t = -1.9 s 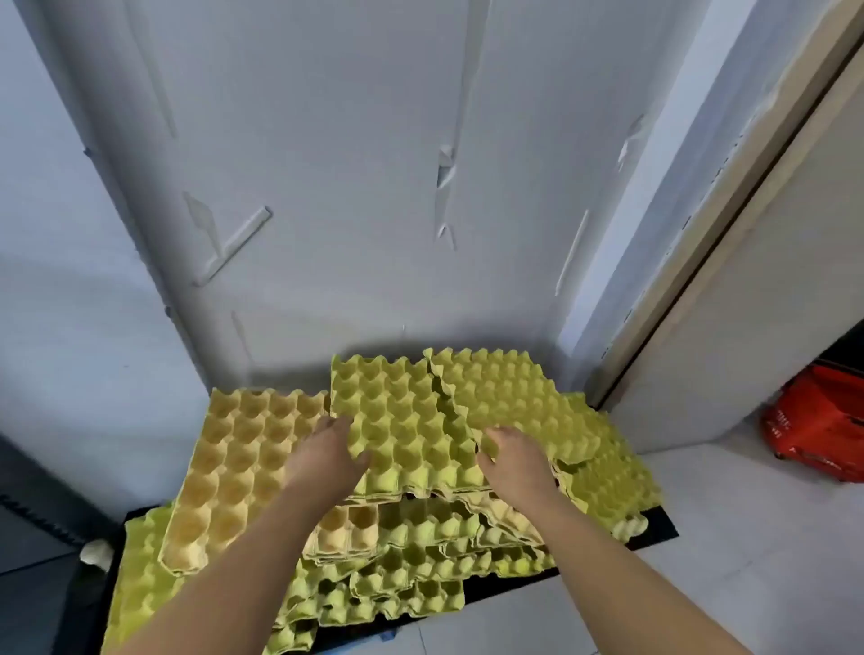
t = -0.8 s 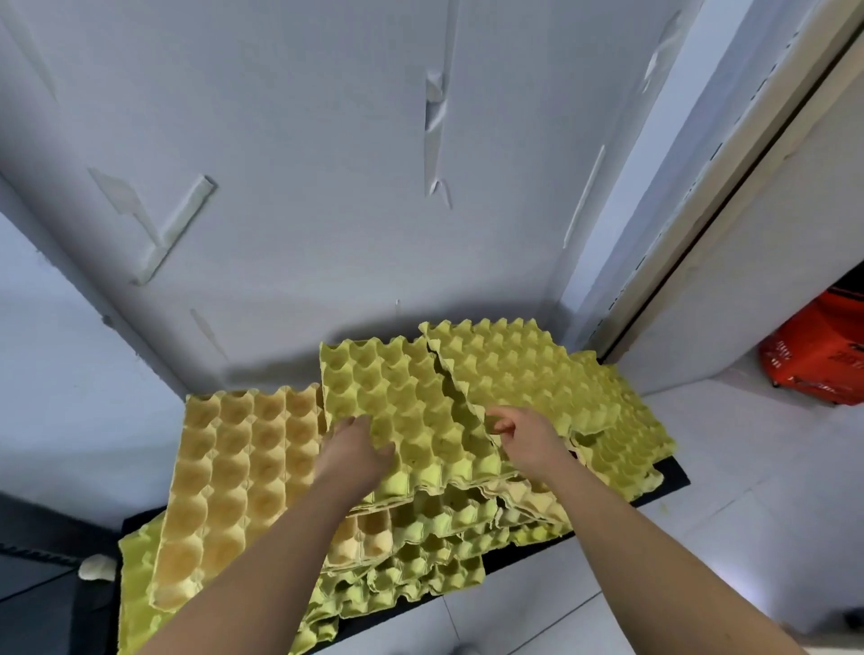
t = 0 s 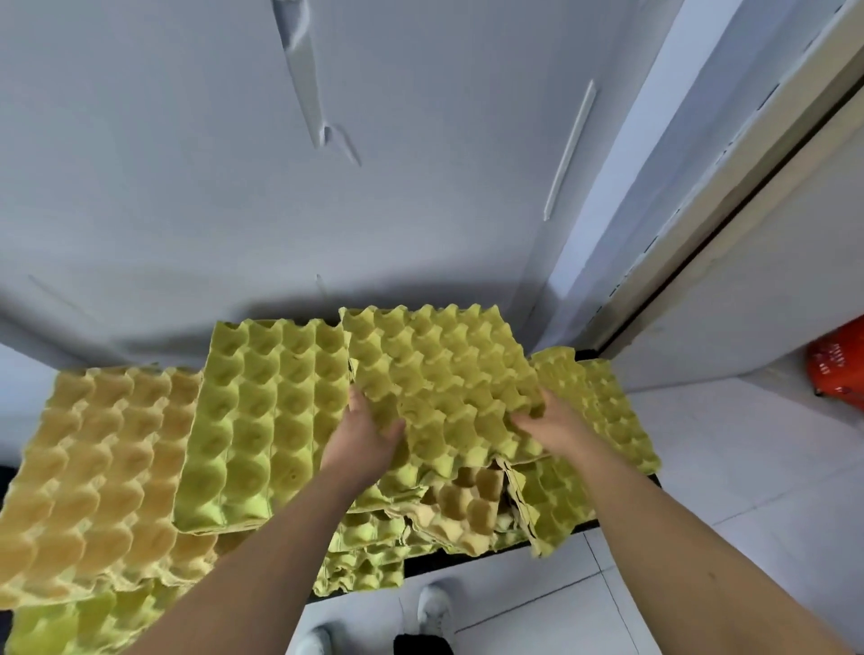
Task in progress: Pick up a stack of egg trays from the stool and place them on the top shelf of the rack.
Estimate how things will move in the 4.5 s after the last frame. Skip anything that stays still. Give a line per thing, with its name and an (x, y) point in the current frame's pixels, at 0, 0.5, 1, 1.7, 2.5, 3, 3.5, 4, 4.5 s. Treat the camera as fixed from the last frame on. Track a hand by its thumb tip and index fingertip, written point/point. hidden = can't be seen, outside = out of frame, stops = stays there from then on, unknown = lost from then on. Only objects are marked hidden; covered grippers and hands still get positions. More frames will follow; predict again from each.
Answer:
yellow-green egg tray stack: (439, 382) (382, 368) (299, 415) (292, 408) (295, 379) (18, 377) hidden hidden hidden
left hand: (405, 417)/(360, 383) (325, 415)/(263, 364) (222, 456)/(199, 435) (219, 446)/(169, 395) (221, 436)/(160, 391) outside unknown
right hand: (507, 415)/(535, 378) (460, 404)/(483, 389) (380, 452)/(425, 416) (385, 454)/(419, 413) (404, 407)/(421, 366) (220, 375)/(293, 289) unknown

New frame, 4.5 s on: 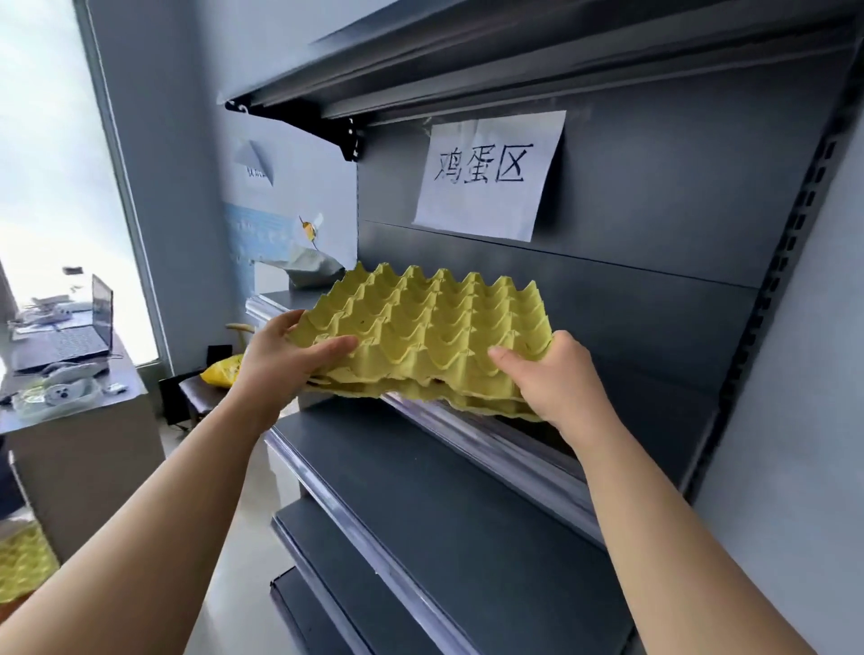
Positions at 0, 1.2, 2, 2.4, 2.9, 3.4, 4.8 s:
yellow-green egg tray stack: (425, 335) (335, 287) (338, 300) stops
left hand: (357, 341)/(321, 313) (281, 274)/(283, 262) (289, 278)/(303, 273) (292, 358)/(318, 357) (401, 637)/(439, 623) outside outside
right hand: (483, 345)/(518, 346) (331, 280)/(371, 290) (317, 290)/(350, 291) (318, 388)/(344, 385) outside outside unknown

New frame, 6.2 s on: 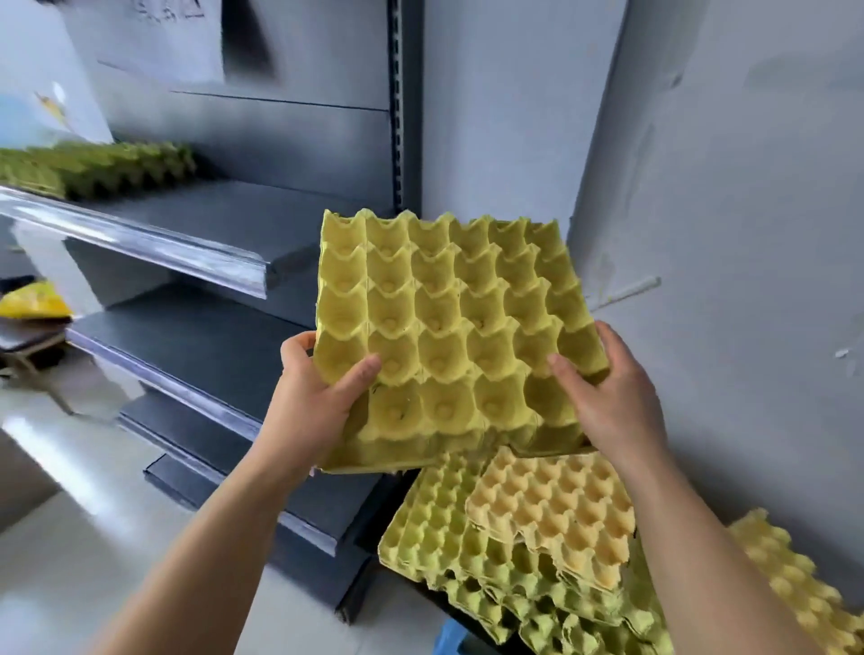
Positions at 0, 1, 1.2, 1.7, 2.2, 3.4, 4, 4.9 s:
yellow-green egg tray stack: (452, 338) (39, 182) (18, 169) (4, 136) (34, 133) outside stops
left hand: (376, 353)/(328, 332) outside outside outside outside outside (98, 319)/(133, 314) (466, 457)/(479, 443)
right hand: (553, 351)/(596, 313) (105, 163)/(131, 159) (73, 155)/(102, 154) (26, 125)/(70, 123) (44, 112)/(98, 113) outside/(23, 142) (105, 344)/(144, 344) (519, 508)/(551, 513)

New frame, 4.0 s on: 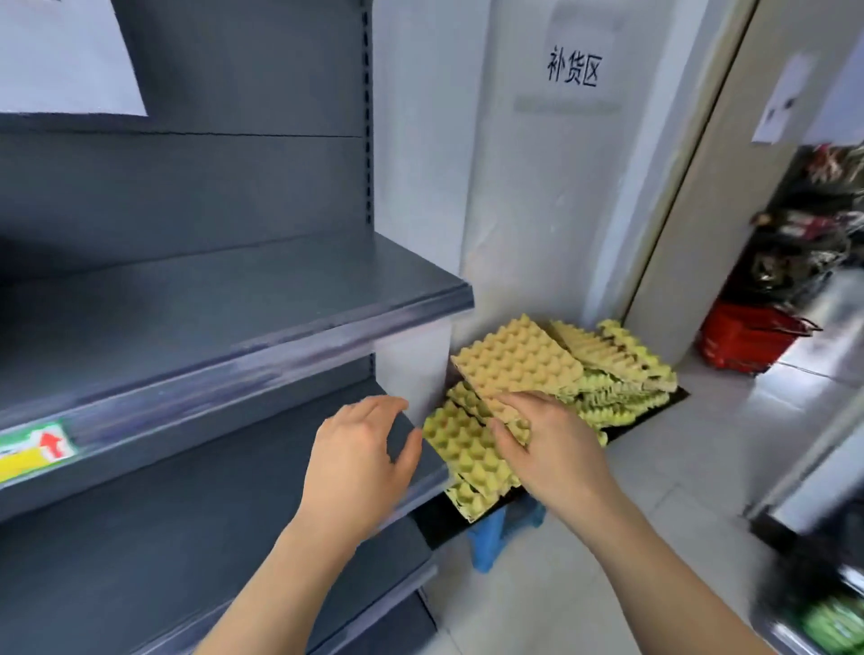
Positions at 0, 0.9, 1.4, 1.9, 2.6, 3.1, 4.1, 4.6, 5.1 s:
orange-tan egg tray stack: (517, 362) (517, 362) (516, 359) (512, 365) (532, 307) (573, 255) (366, 270) outside outside
left hand: (416, 434)/(404, 416) (531, 361)/(517, 356) (515, 380)/(486, 377) (509, 384)/(485, 394) (533, 319)/(498, 318) (594, 279)/(571, 270) (352, 367)/(57, 449) unknown
right hand: (489, 419)/(491, 398) (590, 346)/(591, 341) (564, 353)/(565, 341) (553, 361)/(560, 340) (574, 308)/(579, 294) (614, 260)/(606, 237) (446, 250)/(427, 237) (4, 172)/(92, 168) outside

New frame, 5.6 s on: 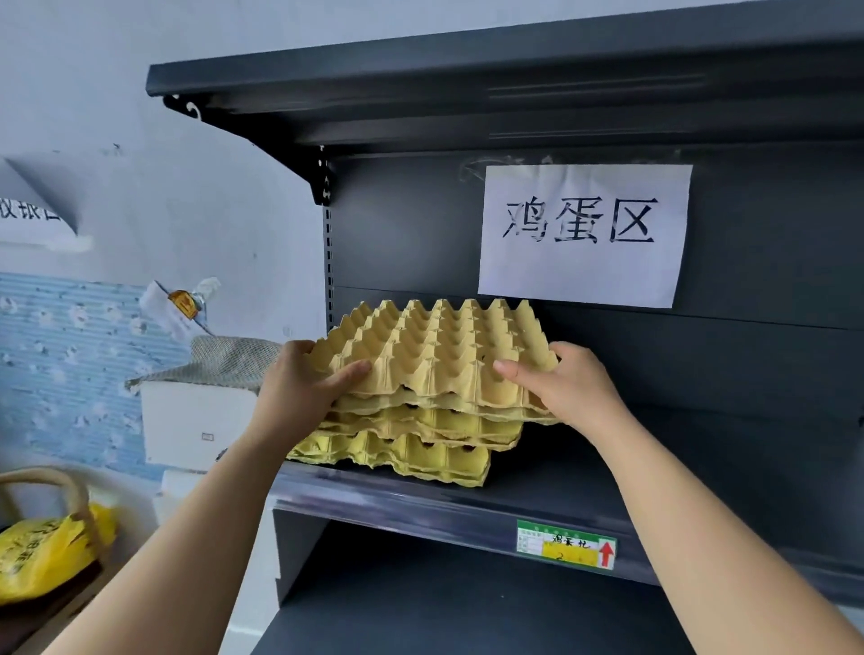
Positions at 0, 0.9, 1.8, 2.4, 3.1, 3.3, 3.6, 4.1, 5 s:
orange-tan egg tray stack: (432, 358) (480, 395) stops
left hand: (369, 362)/(317, 343) (559, 472)/(538, 437) outside outside outside outside outside outside outside
right hand: (501, 360)/(523, 353) (694, 491)/(690, 449) outside outside outside outside outside outside outside

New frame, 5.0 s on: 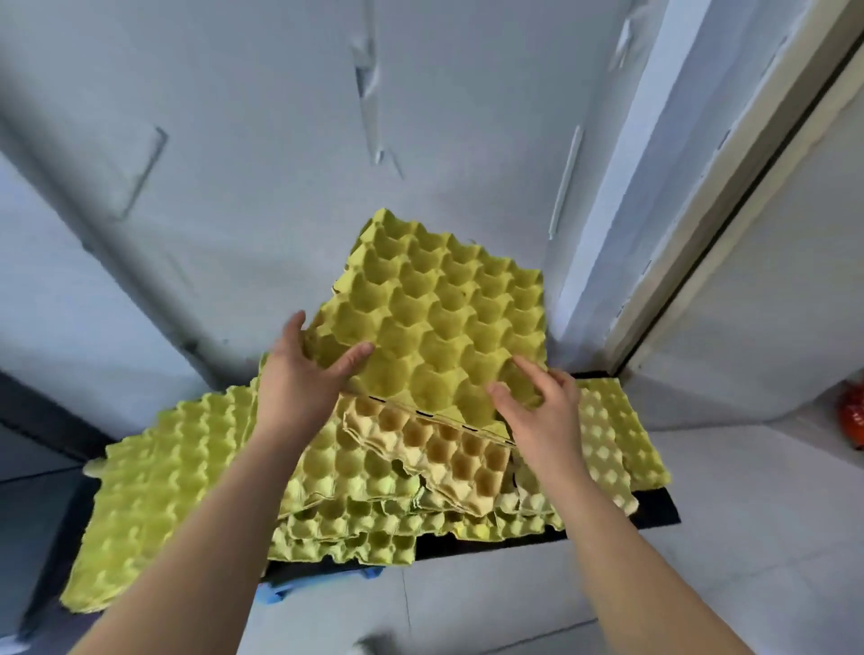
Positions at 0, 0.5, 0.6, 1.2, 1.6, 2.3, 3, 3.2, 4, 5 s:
yellow-green egg tray stack: (432, 324) outside outside hidden hidden hidden hidden hidden hidden hidden
left hand: (369, 341)/(305, 309) outside outside unknown
right hand: (486, 383)/(511, 350) outside/(44, 259) outside unknown

